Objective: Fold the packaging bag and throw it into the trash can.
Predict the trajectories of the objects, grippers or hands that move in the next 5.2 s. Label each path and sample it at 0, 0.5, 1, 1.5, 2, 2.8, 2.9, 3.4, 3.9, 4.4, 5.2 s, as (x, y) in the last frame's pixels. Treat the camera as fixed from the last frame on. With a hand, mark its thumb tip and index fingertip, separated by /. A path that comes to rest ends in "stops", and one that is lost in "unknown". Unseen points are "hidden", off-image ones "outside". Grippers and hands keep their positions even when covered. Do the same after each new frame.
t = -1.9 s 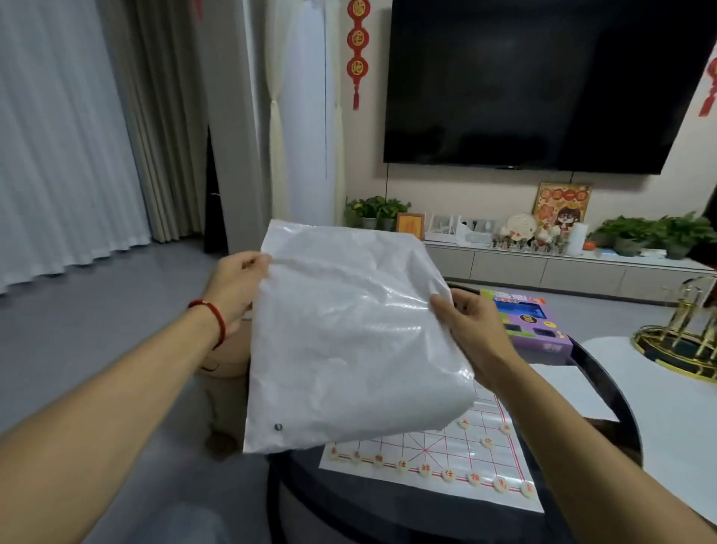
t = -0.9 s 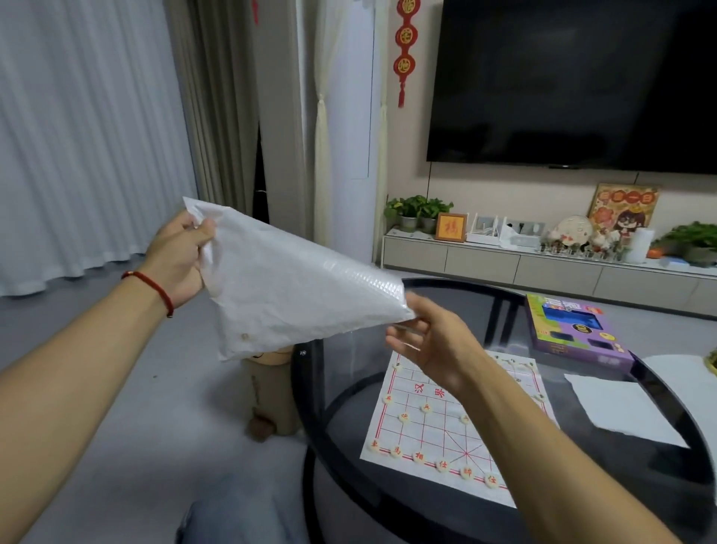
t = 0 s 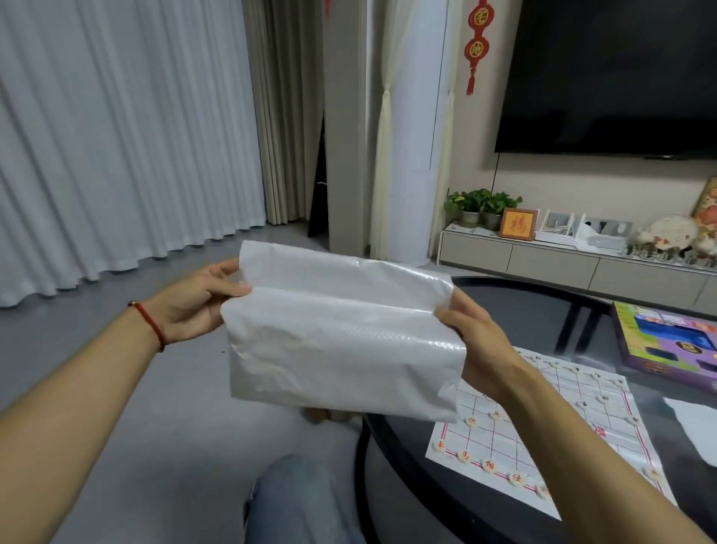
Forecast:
white plastic packaging bag: (345, 333) (360, 334) (364, 305) (357, 342) (356, 324) (359, 330) (356, 342) (363, 359) (371, 393) (380, 387) (377, 365)
left hand: (252, 293)/(274, 269) (275, 274)/(286, 266) (274, 272)/(277, 281) (226, 279)/(248, 285) (363, 277)/(364, 272) (338, 262)/(347, 273) (329, 276)/(341, 284) (317, 355)/(329, 332) (299, 354)/(317, 361) (364, 366)/(368, 363) (368, 354)/(368, 339)
right hand: (435, 314)/(418, 289) (453, 329)/(437, 313) (458, 341)/(441, 351) (444, 288)/(446, 261) (446, 248)/(457, 230) (408, 316)/(396, 321) (409, 325)/(404, 326) (432, 345)/(418, 329) (421, 375)/(418, 346) (413, 347)/(416, 313) (403, 358)/(394, 356)

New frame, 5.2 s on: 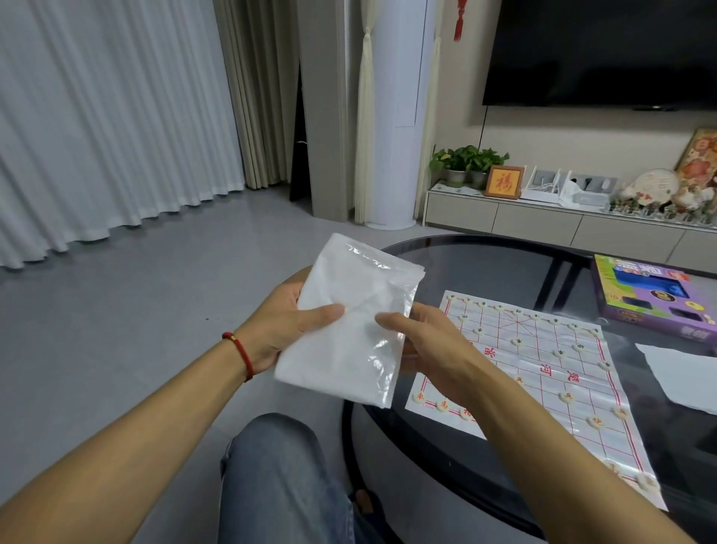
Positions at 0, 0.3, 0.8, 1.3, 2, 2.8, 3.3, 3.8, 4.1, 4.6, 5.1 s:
white plastic packaging bag: (353, 321) (357, 320) (354, 356) (360, 317) (350, 344) (413, 365) (502, 342) (576, 333) (613, 328) (673, 348) (697, 354)
white paper tissue: (682, 376) (682, 376) (682, 376) (682, 376) (682, 376) (682, 376) (682, 376) (682, 376) (682, 376) (682, 376) (664, 395)
left hand: (344, 310)/(344, 296) (320, 319)/(337, 307) (320, 312)/(339, 325) (345, 325)/(338, 307) (339, 338)/(343, 312) (383, 351)/(412, 349) (468, 327)/(495, 307) (592, 309)/(572, 315) (595, 289)/(593, 326) (660, 306)/(664, 343) (687, 351)/(681, 340)
right hand: (379, 313)/(371, 312) (391, 325)/(385, 293) (410, 335)/(382, 326) (404, 304)/(359, 307) (363, 333)/(366, 308) (436, 317)/(404, 346) (517, 349)/(512, 321) (604, 299)/(594, 316) (655, 307)/(630, 338) (712, 317)/(679, 336) outside

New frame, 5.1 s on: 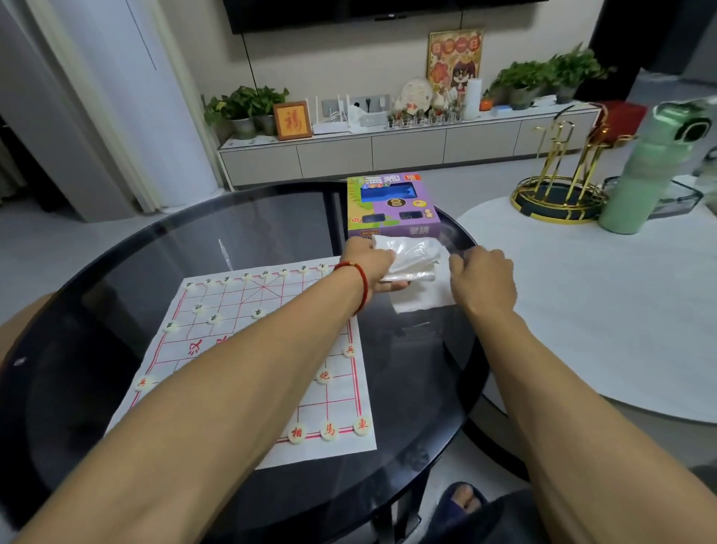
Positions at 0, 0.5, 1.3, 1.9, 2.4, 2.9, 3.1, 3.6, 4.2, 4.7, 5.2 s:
white plastic packaging bag: (406, 258) (404, 284) hidden hidden outside outside outside outside outside outside (36, 336)
white paper tissue: (426, 292) (437, 270) (130, 315) outside outside outside outside outside outside (18, 328) (47, 337)
brown trash can lid: (20, 322) (20, 322) (20, 322) (20, 322) (20, 322) (20, 322) (20, 322) (16, 322) outside (1, 285) (5, 288)
left hand: (396, 258)/(394, 249) (389, 267)/(400, 251) (77, 352)/(95, 302) outside outside outside outside outside outside (36, 330)/(14, 336) (55, 344)/(38, 339)
right hand: (460, 249)/(470, 263) (450, 266)/(453, 253) (71, 358)/(80, 292) outside outside (27, 400)/(13, 380) (24, 397)/(11, 377) (25, 390)/(4, 370) (33, 317)/(17, 320) (33, 313)/(16, 306) (33, 310)/(24, 296)

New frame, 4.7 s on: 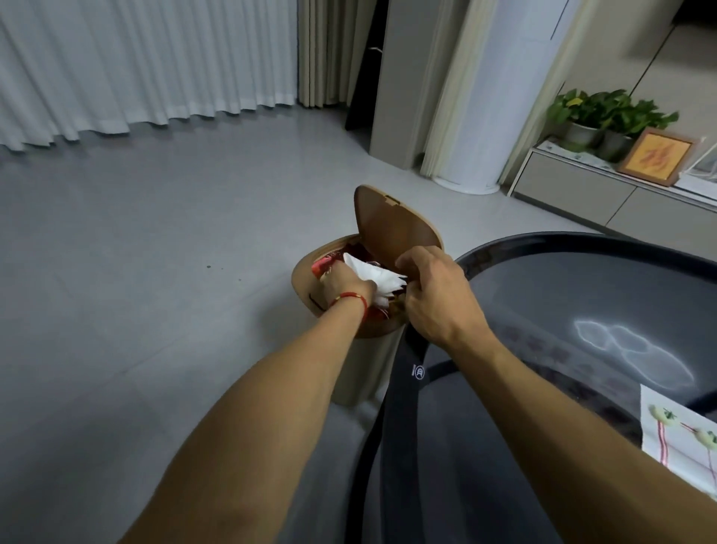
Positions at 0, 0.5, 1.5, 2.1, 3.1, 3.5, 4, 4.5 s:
white plastic packaging bag: (382, 283) (381, 298) (373, 289) (373, 289) hidden hidden hidden hidden
white paper tissue: (372, 277) (374, 295) (367, 292) (367, 292) hidden hidden hidden hidden
brown trash can lid: (397, 228) (392, 231) (395, 229) (376, 250) (369, 267) (367, 271) (362, 277) (361, 277)
left hand: (367, 279)/(343, 266) (358, 293)/(346, 275) (374, 238)/(376, 240) (319, 255)/(363, 240) (352, 297)/(353, 268) (350, 298)/(351, 279) (297, 321)/(339, 290) (314, 318)/(341, 293)
right hand: (415, 286)/(400, 263) (414, 281)/(411, 255) (402, 276)/(417, 241) (418, 274)/(424, 238) (416, 277)/(419, 251) (414, 276)/(419, 251) (397, 279)/(389, 257) (403, 278)/(402, 261)

